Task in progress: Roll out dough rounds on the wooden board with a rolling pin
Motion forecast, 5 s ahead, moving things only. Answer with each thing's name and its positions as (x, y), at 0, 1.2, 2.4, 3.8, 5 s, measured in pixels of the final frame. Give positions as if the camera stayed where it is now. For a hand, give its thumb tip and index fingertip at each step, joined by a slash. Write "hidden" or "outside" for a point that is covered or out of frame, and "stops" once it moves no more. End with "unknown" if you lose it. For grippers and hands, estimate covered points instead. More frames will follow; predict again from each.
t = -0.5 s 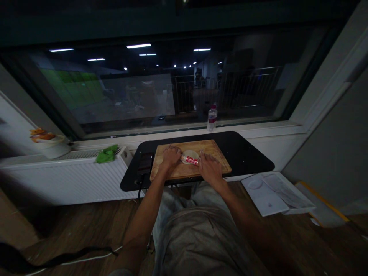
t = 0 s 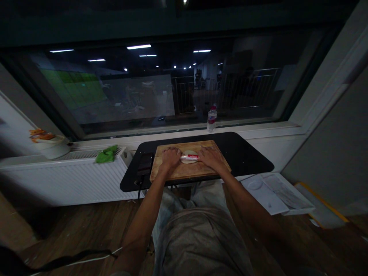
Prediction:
left hand: (179, 154)/(179, 154) (180, 151)/(178, 153) (184, 151)/(180, 152) (188, 162)/(183, 154) (183, 162)/(183, 154)

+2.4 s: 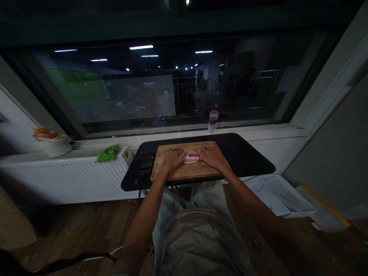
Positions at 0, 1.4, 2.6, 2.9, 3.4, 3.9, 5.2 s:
left hand: (184, 151)/(181, 152) (189, 162)/(184, 154) (184, 162)/(183, 155) (181, 156)/(182, 154) (180, 158)/(182, 156) (180, 160)/(183, 156) (178, 148)/(178, 149)

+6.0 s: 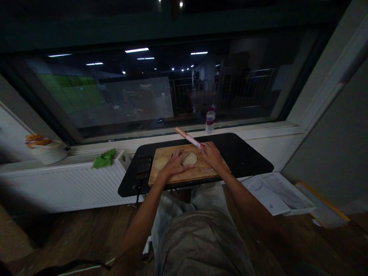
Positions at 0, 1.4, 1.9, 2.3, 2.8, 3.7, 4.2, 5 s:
wooden rolling pin with red and white label: (191, 140) (187, 146) (187, 153) (187, 154) (187, 156) (188, 159) stops
left hand: (192, 165)/(189, 153) (188, 156)/(187, 151) (176, 150)/(179, 150) (177, 151)/(177, 154) (175, 158)/(176, 158) (176, 158)/(175, 163) (175, 162)/(173, 164) (173, 166)/(177, 161)
right hand: (201, 147)/(199, 145) (197, 150)/(196, 147) (196, 152)/(195, 152) (196, 150)/(196, 151) (198, 153)/(196, 153) (199, 158)/(195, 154) (198, 161)/(195, 157) (200, 161)/(196, 158)

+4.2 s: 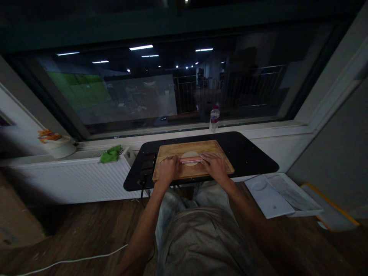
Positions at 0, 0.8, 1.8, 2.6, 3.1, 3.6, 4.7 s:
wooden rolling pin with red and white label: (191, 159) (191, 160) (191, 155) (191, 162) (191, 163) (190, 165) (196, 140)
left hand: (178, 160)/(176, 162) (176, 164)/(180, 159) (180, 152)/(181, 151) (179, 153)/(181, 154) (180, 153)/(182, 153) (179, 153)/(182, 154) (196, 165)/(192, 151)
right hand: (201, 159)/(198, 155) (203, 160)/(199, 156) (200, 151)/(201, 151) (200, 169)/(196, 160) (199, 173)/(194, 164) (198, 175)/(191, 167) (205, 147)/(203, 144)

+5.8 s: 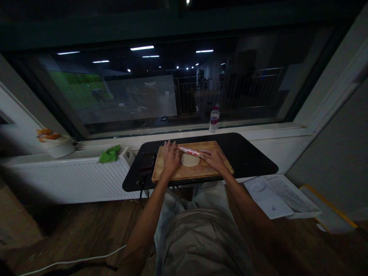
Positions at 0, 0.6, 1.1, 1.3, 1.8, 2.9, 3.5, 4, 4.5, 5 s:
wooden rolling pin with red and white label: (191, 152) (191, 153) (190, 155) (190, 156) (190, 156) (191, 155) (192, 158) (193, 160) (193, 161) (194, 163)
left hand: (178, 150)/(176, 141) (179, 152)/(180, 149) (179, 154)/(179, 154) (178, 156)/(178, 156) (176, 159)/(179, 153) (180, 155)/(182, 150) (181, 157)/(181, 156) (182, 158)/(182, 156) (182, 159)/(183, 156) (183, 162)/(184, 157)
right hand: (200, 153)/(197, 151) (202, 150)/(202, 154) (202, 152)/(202, 154) (202, 152)/(201, 155) (199, 156)/(196, 151) (198, 147)/(198, 143) (201, 152)/(201, 152) (203, 154)/(202, 154) stops

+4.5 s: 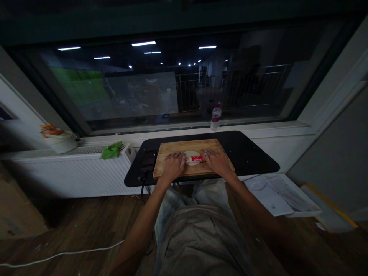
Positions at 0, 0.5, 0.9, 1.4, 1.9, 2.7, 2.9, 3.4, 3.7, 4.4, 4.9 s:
wooden rolling pin with red and white label: (194, 159) (195, 160) (194, 161) (194, 158) (193, 153) (194, 158) (194, 159) (194, 161) (195, 162) (194, 159) (196, 139)
left hand: (183, 157)/(184, 153) (184, 159)/(185, 154) (183, 160)/(185, 156) (183, 157)/(183, 152) (182, 149)/(181, 146) (182, 154)/(182, 157) (182, 154)/(181, 158) (182, 157)/(183, 159) (182, 158)/(184, 159) (182, 156)/(183, 159) (190, 154)/(188, 147)
right hand: (204, 154)/(203, 152) (205, 156)/(204, 152) (205, 158)/(205, 153) (204, 153)/(204, 151) (203, 147)/(203, 146) (205, 153)/(205, 153) (205, 155)/(205, 152) (206, 158)/(205, 152) (206, 159)/(205, 152) (203, 159)/(201, 153) (205, 148)/(204, 142)

